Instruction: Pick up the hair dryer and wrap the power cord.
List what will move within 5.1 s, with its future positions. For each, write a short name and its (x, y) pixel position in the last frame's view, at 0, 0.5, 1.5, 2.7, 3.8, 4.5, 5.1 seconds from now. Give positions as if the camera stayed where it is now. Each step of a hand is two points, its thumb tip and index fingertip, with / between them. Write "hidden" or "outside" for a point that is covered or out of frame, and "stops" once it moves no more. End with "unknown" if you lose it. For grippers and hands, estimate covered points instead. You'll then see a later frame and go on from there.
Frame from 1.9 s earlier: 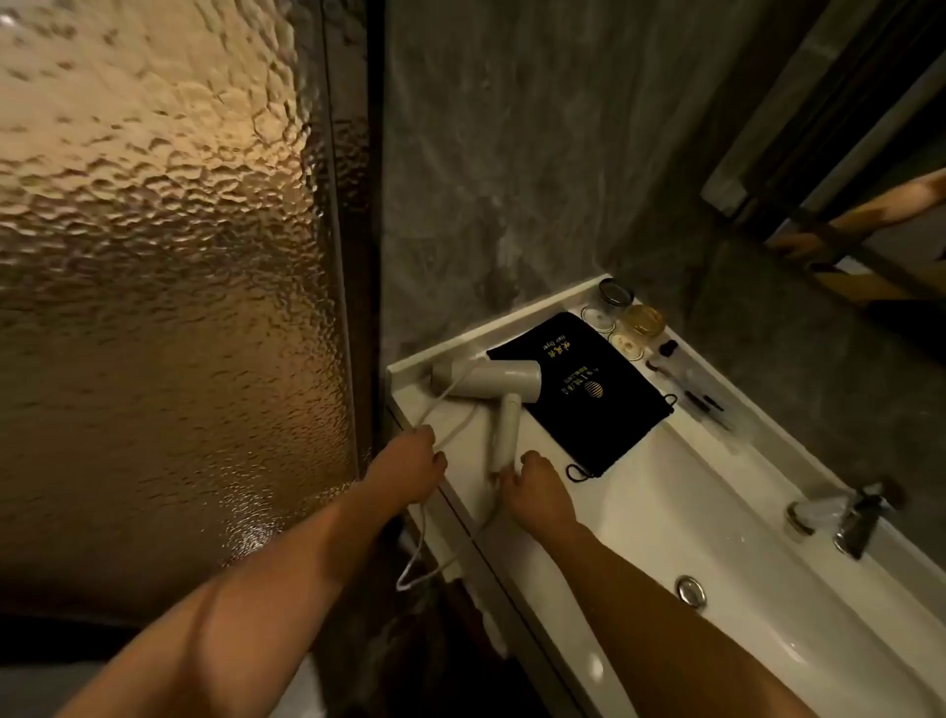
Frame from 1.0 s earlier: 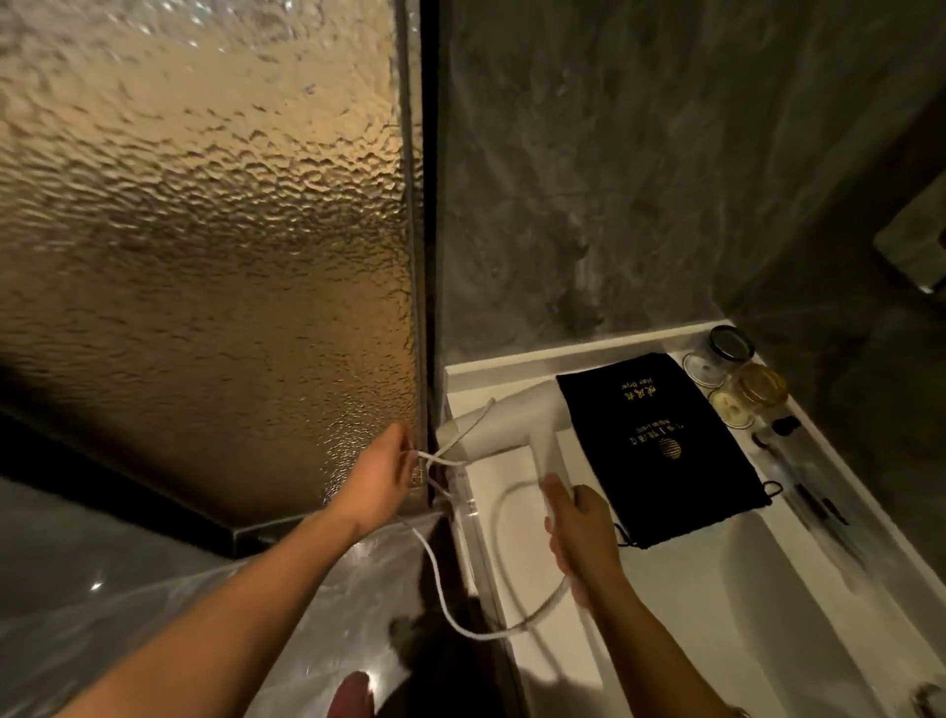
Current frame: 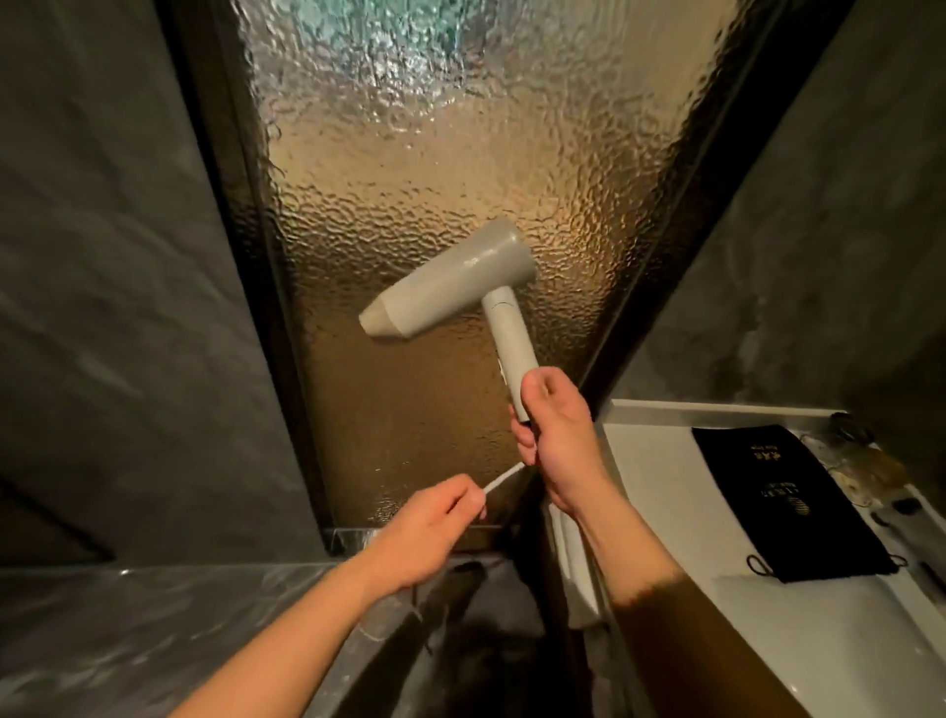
white hair dryer with cord: (476, 290) (485, 348) (619, 377) (577, 506) (589, 611) (698, 429) (607, 615)
left hand: (486, 493)/(479, 522) (413, 483)/(386, 497) (650, 487)/(612, 514) (652, 477)/(568, 474) (683, 493)/(607, 458) (667, 517)/(648, 531) (716, 487)/(620, 460)
right hand: (525, 375)/(518, 390) (562, 433)/(558, 416) (831, 527)/(742, 516) (851, 591)/(737, 558) (740, 573)/(727, 597) (790, 489)/(765, 492) (798, 578)/(756, 597)

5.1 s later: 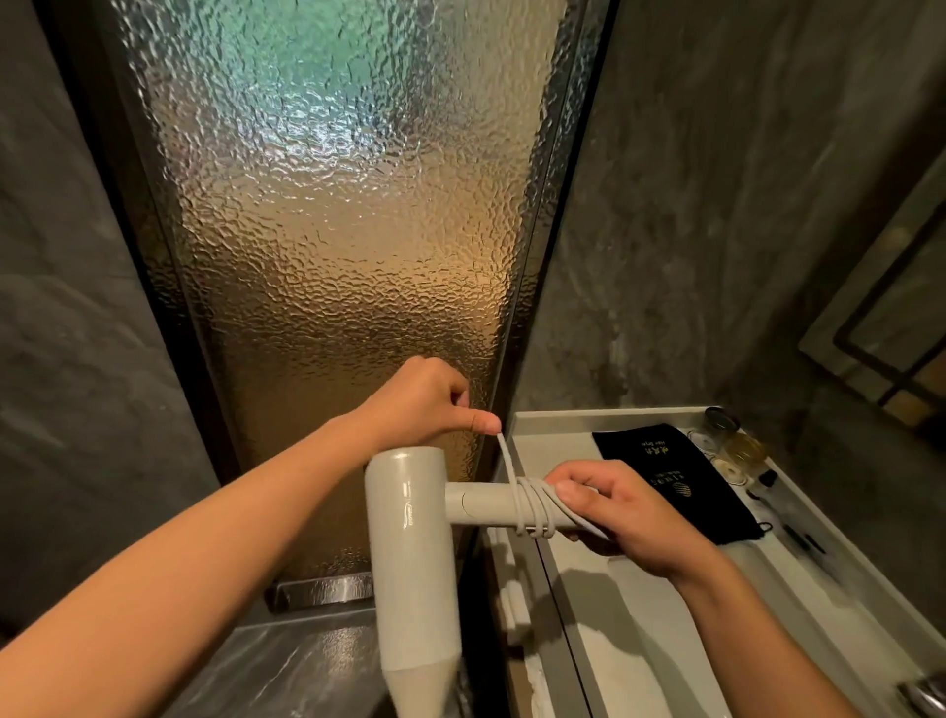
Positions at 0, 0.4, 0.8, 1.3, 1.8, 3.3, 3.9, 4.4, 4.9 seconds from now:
white hair dryer with cord: (429, 533) (461, 389) (499, 403) (432, 528) (471, 370) (461, 403) (492, 478) (430, 523) (489, 393)
left hand: (503, 427)/(447, 422) (503, 445)/(472, 481) (479, 458)/(462, 474) (489, 426)/(419, 394) (475, 446)/(459, 473) (466, 470)/(450, 497) (489, 458)/(462, 455) (507, 435)/(460, 426) (493, 468)/(487, 493)
right hand: (551, 479)/(543, 508) (587, 428)/(549, 431) (568, 442)/(562, 446) (538, 487)/(532, 506) (586, 414)/(556, 422) (586, 440)/(552, 450) (551, 494)/(549, 496) (575, 492)/(552, 513) (616, 455)/(577, 453)

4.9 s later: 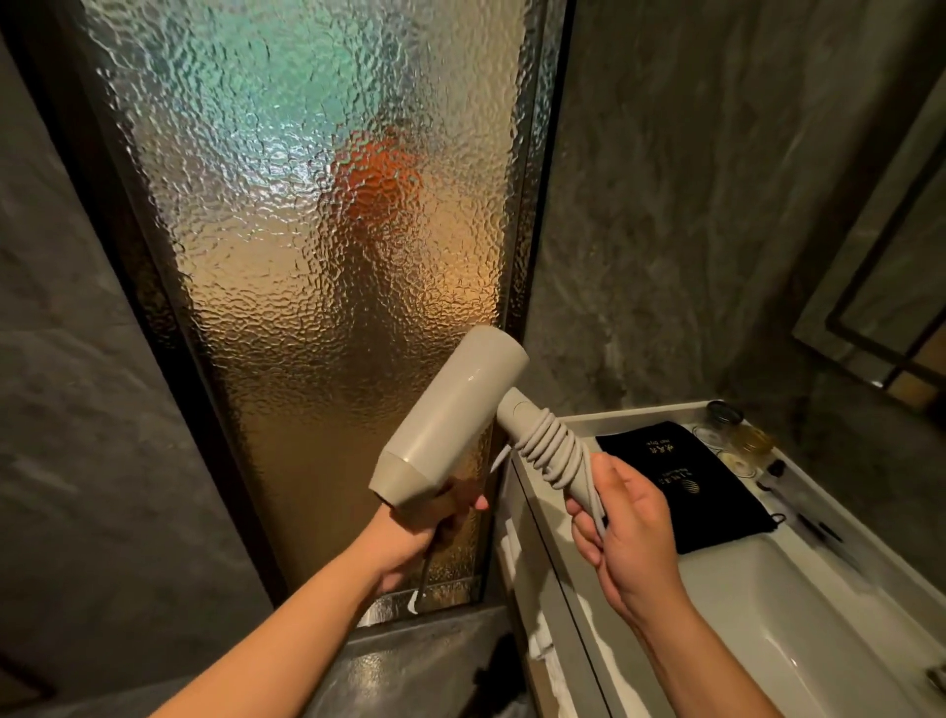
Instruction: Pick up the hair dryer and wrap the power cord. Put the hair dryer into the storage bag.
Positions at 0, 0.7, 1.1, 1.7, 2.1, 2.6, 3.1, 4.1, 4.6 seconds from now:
white hair dryer with cord: (476, 407) (484, 476) (435, 555) (540, 392) (543, 420) (479, 536) (515, 430) (570, 465) (612, 446)
left hand: (486, 481)/(483, 506) (478, 443)/(447, 444) (508, 440)/(465, 418) (491, 484)/(480, 499) (491, 502)/(476, 501) (516, 429)/(498, 419) (505, 473)/(541, 468) (635, 541)/(621, 516) (663, 501)/(649, 485)
right hand: (601, 459)/(565, 460) (567, 506)/(560, 500) (579, 526)/(561, 543) (658, 461)/(622, 464) (638, 472)/(617, 479) (593, 521)/(581, 527) (669, 476)/(615, 471) (649, 552)/(632, 561) (669, 516)/(652, 530)

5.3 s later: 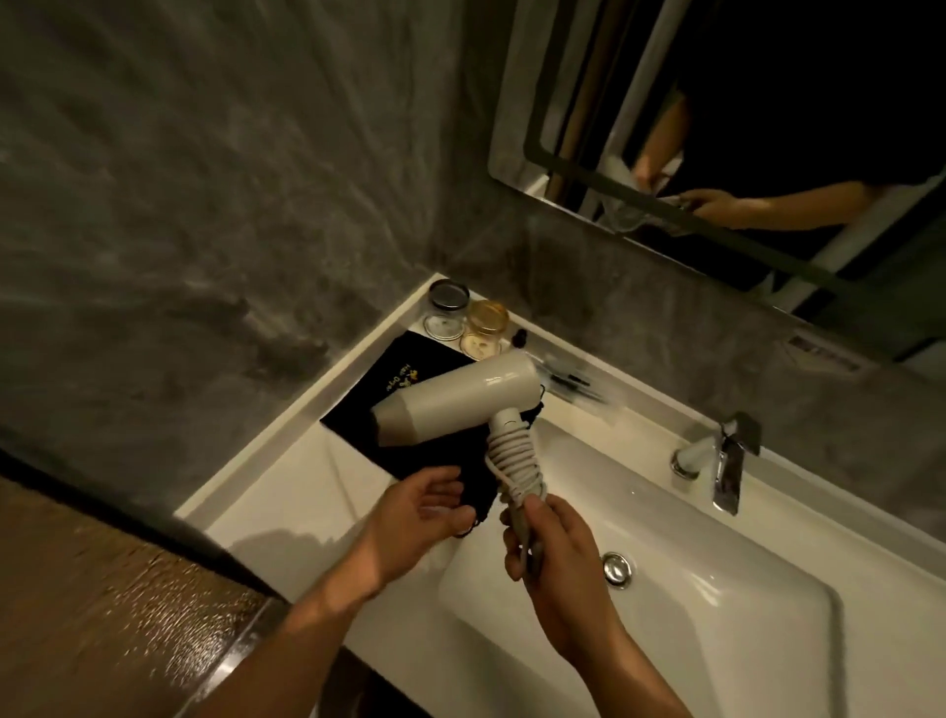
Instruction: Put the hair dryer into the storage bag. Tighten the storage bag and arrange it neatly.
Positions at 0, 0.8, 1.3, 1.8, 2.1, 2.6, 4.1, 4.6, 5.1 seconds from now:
white hair dryer with cord: (480, 404) (632, 472) (583, 461) (531, 454) (515, 474) (490, 491) (483, 470) hidden hidden
black drawstring storage bag: (421, 415) (430, 414) (430, 412) (444, 415) (447, 420) (440, 421) (449, 431) (435, 420) (451, 442)
left hand: (471, 515)/(462, 473) (511, 461)/(492, 449) (499, 439)/(488, 444) (504, 438)/(505, 436) (496, 452)/(500, 443) (470, 475)/(476, 469) (392, 469)/(391, 467) (353, 382)/(345, 398) (302, 401)/(288, 440)
right hand: (525, 497)/(508, 511) (642, 546)/(624, 564) (592, 529)/(584, 545) (538, 513)/(534, 533) (526, 490)/(516, 514) (504, 469)/(485, 458) (528, 396)/(542, 440) (538, 342)/(535, 387) (593, 396)/(597, 419)

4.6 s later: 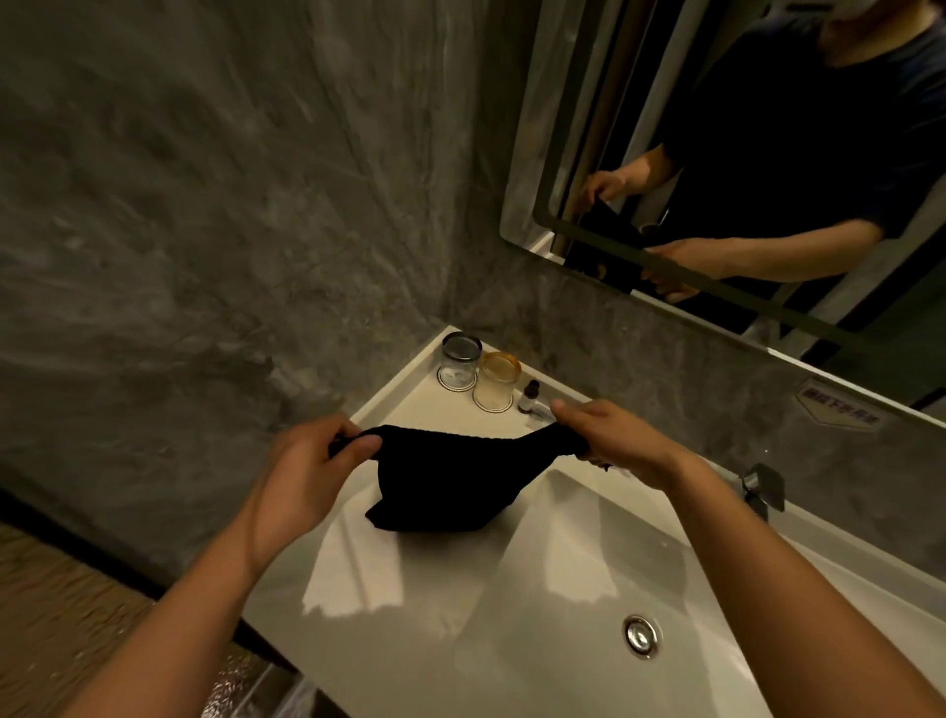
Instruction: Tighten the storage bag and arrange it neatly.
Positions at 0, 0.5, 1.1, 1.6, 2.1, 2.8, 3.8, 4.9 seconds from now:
black drawstring storage bag: (451, 475) (470, 501) (475, 541) (472, 580) (467, 574) (463, 591) outside outside
left hand: (372, 438)/(364, 455) (322, 458)/(308, 499) (188, 588)/(175, 636) (313, 566)/(328, 581) (427, 519)/(391, 558) (425, 570)/(406, 530) outside outside
right hand: (553, 397)/(550, 441) (610, 451)/(615, 475) (697, 500)/(694, 526) (595, 512)/(594, 527) (523, 489)/(520, 536) (521, 546)/(519, 551) outside outside

